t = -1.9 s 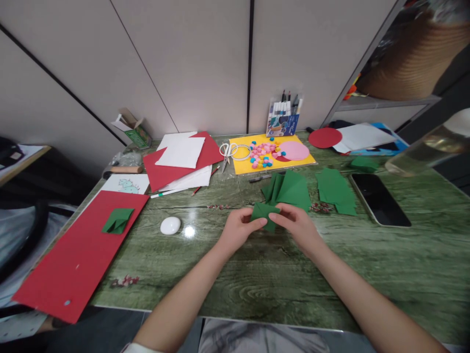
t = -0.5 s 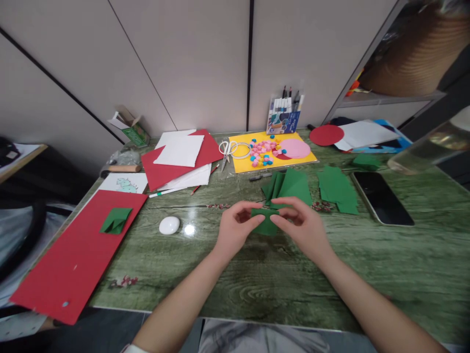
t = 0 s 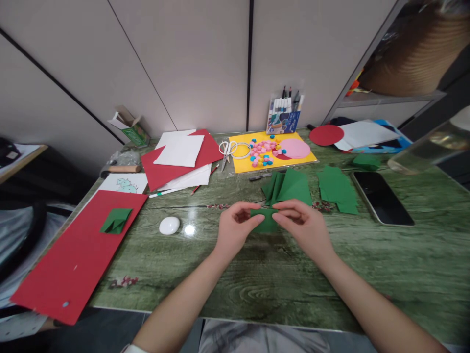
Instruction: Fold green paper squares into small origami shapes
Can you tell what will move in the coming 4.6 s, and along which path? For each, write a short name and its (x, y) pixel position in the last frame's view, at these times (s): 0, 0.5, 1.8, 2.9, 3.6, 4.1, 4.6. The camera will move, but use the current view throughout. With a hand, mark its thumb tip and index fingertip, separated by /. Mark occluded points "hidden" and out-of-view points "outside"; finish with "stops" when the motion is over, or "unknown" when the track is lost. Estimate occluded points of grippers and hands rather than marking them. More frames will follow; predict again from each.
left hand: (264, 216)/(260, 209) (263, 216)/(260, 210) (255, 206)/(259, 205) (253, 206)/(251, 202) (256, 208)/(253, 203) (255, 207)/(253, 203) (257, 210)/(255, 206)
right hand: (274, 215)/(274, 209) (274, 215)/(273, 210) (271, 215)/(270, 209) (271, 213)/(266, 202) (268, 215)/(265, 206) (269, 214)/(265, 208) (268, 214)/(263, 211)

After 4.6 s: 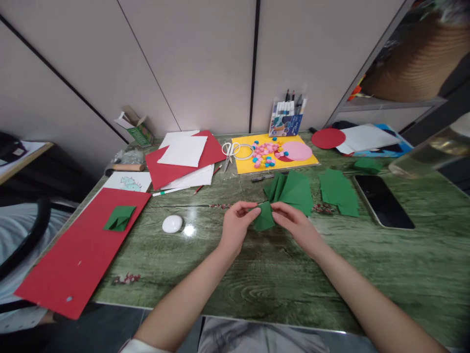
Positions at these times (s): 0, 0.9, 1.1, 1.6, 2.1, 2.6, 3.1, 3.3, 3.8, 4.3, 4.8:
folded green origami paper: (264, 217) (271, 220) (273, 222) (273, 222) (273, 223) (272, 222) (266, 217) (266, 217) (265, 220) (264, 220) (268, 219)
left hand: (260, 210)/(258, 206) (269, 219)/(265, 210) (270, 220)/(267, 212) (271, 221)/(266, 212) (266, 216)/(266, 212) (262, 215)/(266, 209) (257, 211)/(262, 205) (257, 211)/(262, 206) (262, 214)/(263, 209) stops
right hand: (271, 214)/(266, 211) (273, 211)/(278, 219) (275, 211)/(279, 218) (273, 211)/(278, 220) (271, 217)/(277, 225) (277, 209)/(278, 221) (276, 218)/(273, 208) (276, 217)/(273, 210) (275, 220)/(271, 217) (274, 221)/(270, 221) (275, 211)/(275, 216)

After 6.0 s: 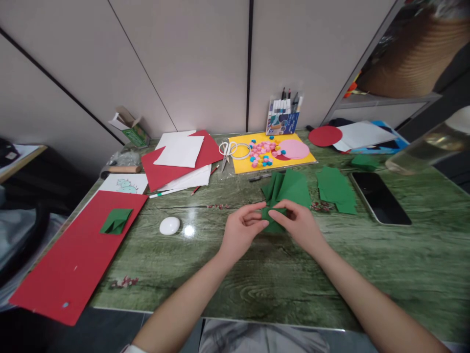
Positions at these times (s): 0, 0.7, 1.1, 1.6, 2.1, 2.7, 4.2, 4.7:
left hand: (270, 224)/(266, 204) (270, 224)/(269, 208) (270, 225)/(269, 208) (267, 221)/(264, 205) (266, 221)/(263, 205) (265, 220)/(262, 205) (265, 220)/(263, 205) (262, 215)/(261, 211)
right hand: (270, 212)/(272, 214) (269, 213)/(278, 219) (269, 212)/(278, 219) (275, 207)/(279, 214) (278, 204)/(282, 214) (284, 202)/(280, 210) (269, 215)/(274, 219) (267, 218)/(271, 222)

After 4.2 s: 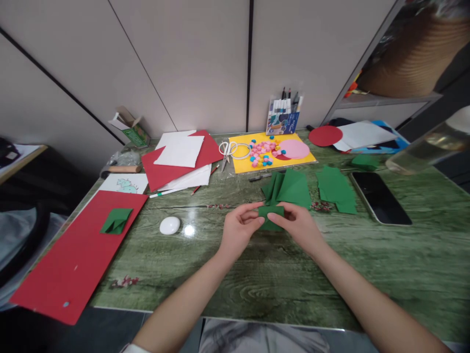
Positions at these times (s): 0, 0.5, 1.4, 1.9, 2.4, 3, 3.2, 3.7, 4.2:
left hand: (265, 220)/(263, 205) (262, 214)/(261, 211) (260, 212)/(258, 207) (259, 212)/(257, 207) (259, 211)/(255, 206) (257, 209)/(255, 205) (256, 208)/(255, 205) (261, 212)/(260, 208) (263, 216)/(261, 208)
right hand: (269, 214)/(274, 219) (267, 218)/(271, 221) (266, 218)/(265, 221) (265, 222)/(264, 223) (264, 225)/(266, 228) (264, 224)/(264, 227) (264, 225)/(262, 227) (269, 218)/(264, 218) (270, 215)/(266, 215)

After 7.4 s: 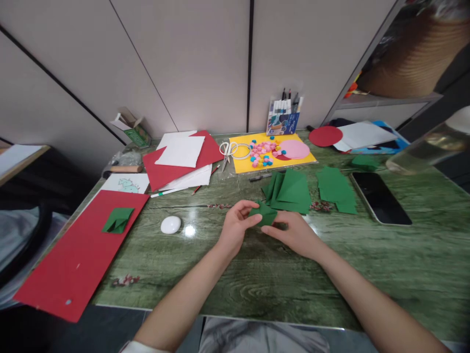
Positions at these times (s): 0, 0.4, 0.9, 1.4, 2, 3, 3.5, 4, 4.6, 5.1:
folded green origami paper: (264, 216) (261, 218) (257, 220) (261, 219) (261, 217) (259, 220) (259, 220) (264, 213) (261, 208) (264, 205)
left hand: (263, 217)/(258, 207) (258, 210)/(251, 197) (253, 207)/(250, 201) (260, 211)/(257, 204) (264, 218)/(259, 203) (252, 207)/(250, 201) (252, 206)/(251, 201) (264, 217)/(257, 208) (262, 214)/(261, 206) (256, 209)/(252, 206)
right hand: (263, 227)/(271, 235) (262, 231)/(275, 239) (262, 233)/(275, 241) (263, 232)/(278, 239) (264, 230)/(277, 238) (264, 233)/(278, 241) (263, 235)/(277, 243) (265, 228)/(270, 237) (266, 218)/(272, 228) (274, 209)/(278, 215)

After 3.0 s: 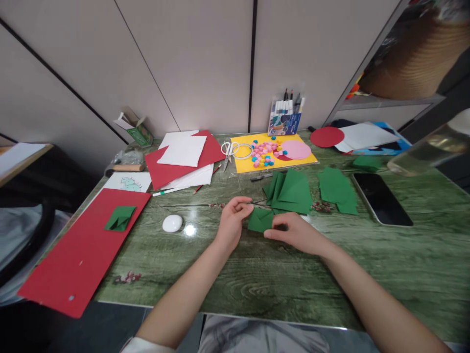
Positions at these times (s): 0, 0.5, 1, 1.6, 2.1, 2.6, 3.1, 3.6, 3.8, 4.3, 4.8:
folded green origami paper: (260, 220) (260, 220) (265, 213) (262, 207) (265, 204) (264, 206) (265, 205) (266, 208) stops
left hand: (253, 206)/(251, 201) (253, 205)/(252, 201) (265, 216)/(258, 207) (263, 214)/(262, 206) (257, 208)/(253, 205) (260, 210)/(255, 203) (260, 210)/(256, 206) (260, 211)/(256, 203) (260, 210)/(254, 206) (264, 214)/(257, 209) (261, 210)/(260, 205)
right hand: (264, 233)/(279, 240) (264, 234)/(277, 243) (265, 227)/(271, 237) (267, 218)/(273, 227) (275, 209)/(279, 215) (270, 216)/(274, 221) (277, 210)/(273, 198) (279, 210)/(275, 209) (277, 209)/(277, 207) (273, 212)/(274, 210) (277, 217)/(270, 217)

